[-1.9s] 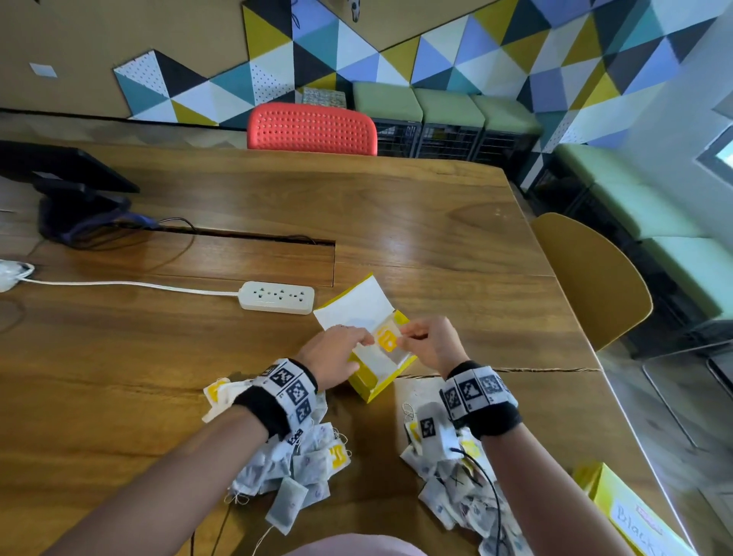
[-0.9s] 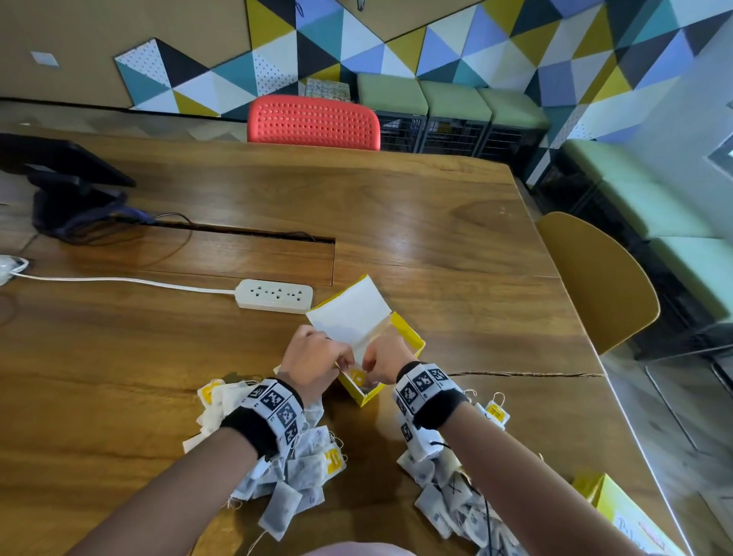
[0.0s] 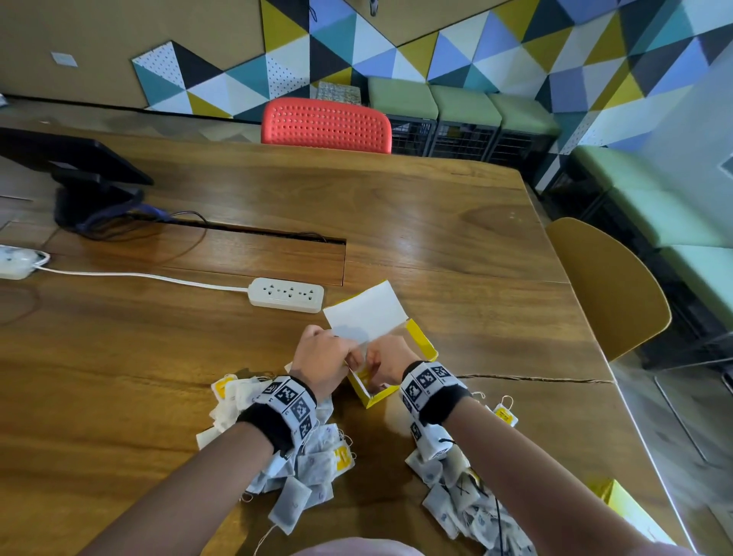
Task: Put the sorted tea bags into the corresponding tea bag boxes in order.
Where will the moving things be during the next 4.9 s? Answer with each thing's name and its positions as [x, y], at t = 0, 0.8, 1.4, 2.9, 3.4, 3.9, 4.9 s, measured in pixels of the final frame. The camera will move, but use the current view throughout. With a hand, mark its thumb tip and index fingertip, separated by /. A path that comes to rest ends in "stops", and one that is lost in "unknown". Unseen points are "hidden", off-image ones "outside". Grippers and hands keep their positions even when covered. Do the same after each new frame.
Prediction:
small stack of yellow-tagged tea bags: hidden hidden [321, 403] [297, 382] [299, 381] [310, 392] [324, 383]
left hand: [346, 357]/[359, 360] [326, 490]/[320, 455] [325, 391]/[336, 380] [307, 387]/[317, 392] [305, 377]/[324, 381] [319, 388]/[329, 399] [320, 367]/[344, 390]
right hand: [375, 390]/[373, 376] [350, 464]/[346, 444] [354, 437]/[362, 433] [329, 408]/[330, 402] [331, 443]/[330, 431] [341, 399]/[333, 393] [323, 382]/[334, 375]

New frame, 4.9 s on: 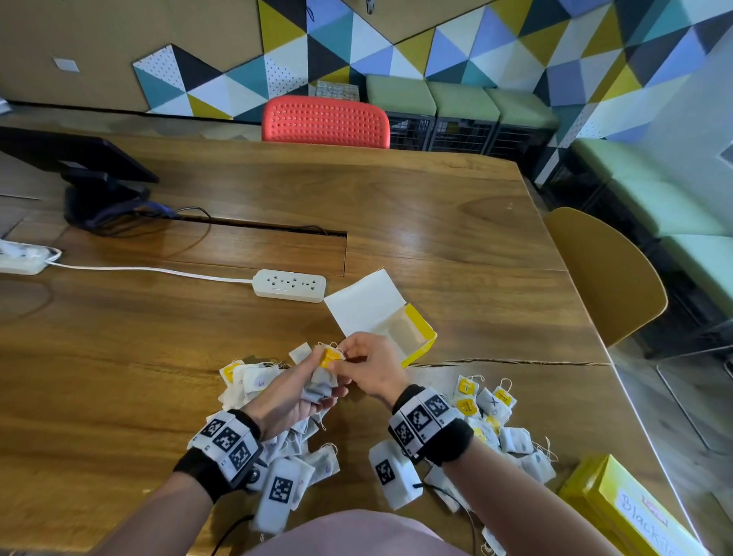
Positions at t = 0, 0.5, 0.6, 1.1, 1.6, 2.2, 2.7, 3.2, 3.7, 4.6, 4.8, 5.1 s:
small stack of yellow-tagged tea bags: [328, 365] [331, 337] [338, 333] [383, 330] [377, 337] stops
left hand: [323, 349]/[347, 372] [334, 339]/[349, 333] [339, 332]/[354, 326] [355, 359]/[359, 342] [361, 359]/[363, 344] [328, 398]/[326, 368] [315, 394]/[329, 368] [322, 374]/[334, 374] [309, 382]/[326, 371] [320, 350]/[337, 350] [319, 353]/[332, 343] [321, 354]/[334, 342]
right hand: [327, 363]/[337, 357] [331, 347]/[325, 351] [339, 346]/[335, 354] [394, 327]/[408, 331] [396, 335]/[395, 335] [378, 386]/[382, 382] [361, 427]/[364, 409] [343, 405]/[342, 389] [339, 383]/[343, 385] [331, 362]/[330, 355] [328, 362]/[321, 352] [337, 352]/[343, 344]

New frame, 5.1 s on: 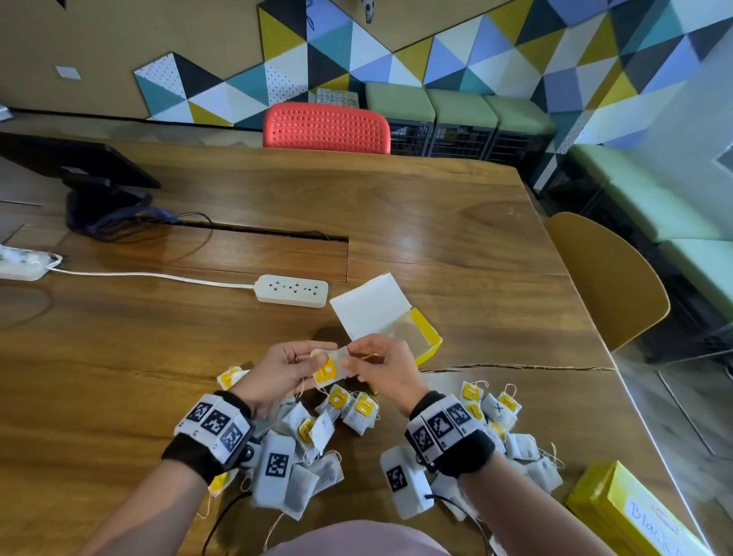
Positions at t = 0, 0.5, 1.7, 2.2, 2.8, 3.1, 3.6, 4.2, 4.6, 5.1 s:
tea bag with yellow tag: [330, 368] [335, 360] [389, 352] [394, 351] [394, 351] [394, 351] [394, 351] [394, 351] [394, 351] hidden
small bunch of yellow-tagged tea bags: hidden hidden hidden [342, 401] [340, 403] [332, 381] [343, 392] [321, 374] [320, 378] [318, 350]
tea bag with yellow tag: [362, 412] [362, 412] [362, 412] [362, 412] [357, 421] [358, 421] [380, 434] [380, 434] [381, 444] [363, 362]
left hand: [325, 360]/[338, 348] [336, 358]/[339, 345] [370, 370]/[375, 355] [349, 378]/[354, 365] [343, 408]/[340, 390] [341, 385]/[338, 391] [346, 360]/[356, 388] [328, 363]/[344, 360] [319, 345]/[341, 354] [316, 340]/[337, 334]
right hand: [342, 358]/[347, 349] [355, 356]/[361, 349] [406, 344]/[407, 351] [411, 336]/[410, 328] [356, 419]/[369, 397] [356, 420]/[365, 414] [343, 384]/[346, 381] [363, 420]/[352, 406] [365, 430]/[359, 421] [339, 363]/[341, 371]

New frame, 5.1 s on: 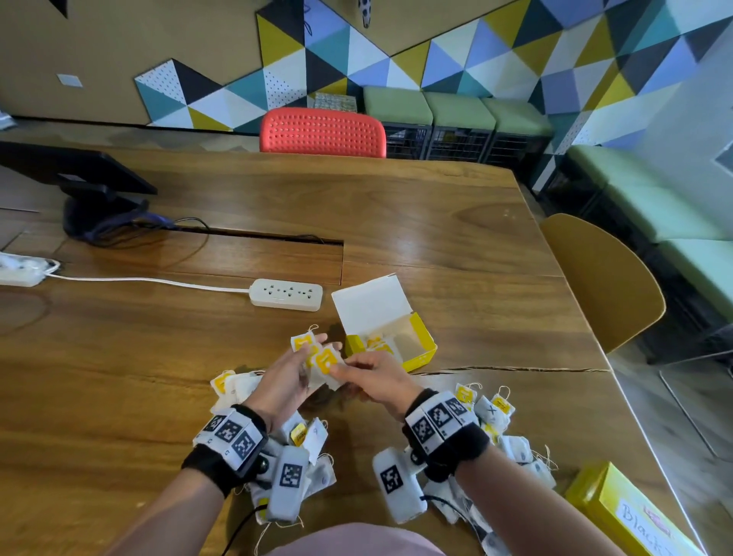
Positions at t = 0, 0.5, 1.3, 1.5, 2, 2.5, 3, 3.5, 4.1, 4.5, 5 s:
small bunch of yellow-tagged tea bags: [309, 353] [314, 352] [332, 350] [376, 331] [392, 337] [388, 338] [395, 341] stops
tea bag with yellow tag: [330, 366] [323, 361] [345, 359] [381, 335] hidden hidden hidden hidden hidden hidden hidden
pile of white tea bags: [276, 439] [276, 439] [276, 439] [276, 439] [276, 439] [276, 439] [276, 439] [271, 443] [275, 446] [289, 445] [309, 438]
left hand: [308, 344]/[328, 337] [304, 339]/[333, 335] [338, 341]/[352, 337] [350, 347]/[355, 339] [370, 370]/[373, 353] [372, 370]/[372, 355] [334, 376]/[341, 362] [259, 392]/[266, 376] [263, 423]/[240, 383] [286, 415]/[282, 391] [308, 397]/[315, 381]
right hand: [330, 367]/[333, 374] [329, 363]/[333, 367] [337, 357]/[338, 354] [382, 335]/[384, 335] [414, 337]/[410, 335] [414, 339]/[405, 348] [414, 343]/[400, 334] [408, 337]/[400, 335] [304, 461]/[300, 404] [317, 424]/[318, 419] [353, 399]/[348, 398]

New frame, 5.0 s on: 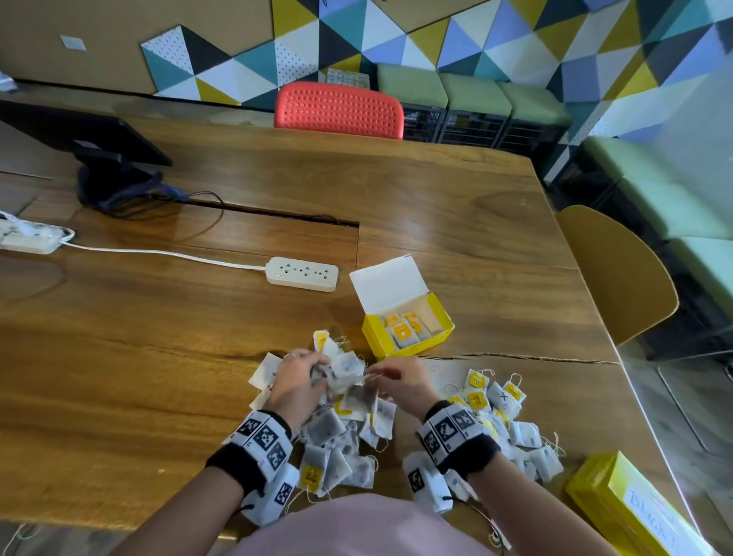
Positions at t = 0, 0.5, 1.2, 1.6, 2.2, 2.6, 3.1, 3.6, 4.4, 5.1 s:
small stack of yellow-tagged tea bags: hidden hidden [333, 368] [344, 371] [322, 342] [343, 342] [345, 337] [386, 320] [412, 320] hidden
tea bag with yellow tag: hidden hidden [377, 372] [390, 361] [371, 343] [350, 345] [351, 344] [387, 325] hidden hidden
left hand: [326, 376]/[333, 360] [344, 384]/[344, 374] [344, 371]/[334, 384] [334, 361]/[347, 373] [324, 342]/[334, 341] [330, 333]/[349, 332] [342, 342]/[352, 346] [382, 310]/[385, 323] [406, 306]/[399, 309] [411, 327]/[410, 328]
right hand: [369, 379]/[364, 378] [352, 411]/[354, 393] [358, 392]/[359, 381] [363, 375]/[371, 376] [366, 339]/[350, 345] [345, 347]/[362, 339] [352, 352]/[366, 341] [428, 319]/[450, 299] [437, 322]/[437, 321] [435, 322]/[435, 327]

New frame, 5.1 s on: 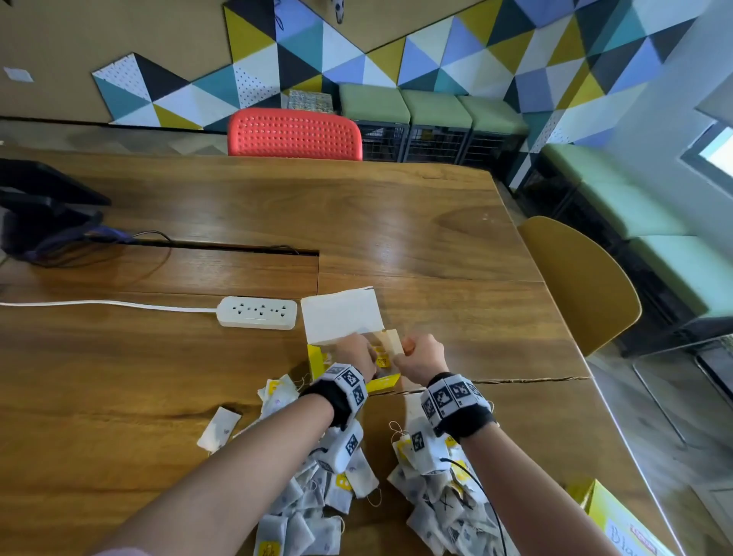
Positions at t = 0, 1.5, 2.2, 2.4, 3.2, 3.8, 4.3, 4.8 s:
tea bag with yellow tag: hidden [313, 427] [247, 428] [262, 424] [244, 413] [259, 412] [257, 409] [268, 411]
tea bag with yellow tag: hidden hidden hidden [302, 445] [301, 448] [297, 414] [273, 441] [290, 419]
left hand: [376, 362]/[375, 362] [309, 412]/[309, 440] [250, 417]/[259, 427] [263, 417]/[279, 422] [270, 415]/[268, 411] [279, 417]/[286, 409] [264, 384]/[280, 405] [285, 415]/[296, 425]
right hand: [398, 356]/[398, 363] [324, 423]/[323, 419] [321, 465]/[303, 446] [316, 438]/[314, 443] [315, 434]/[316, 440] [297, 420]/[305, 408] [285, 435]/[293, 439] [296, 400]/[294, 402]

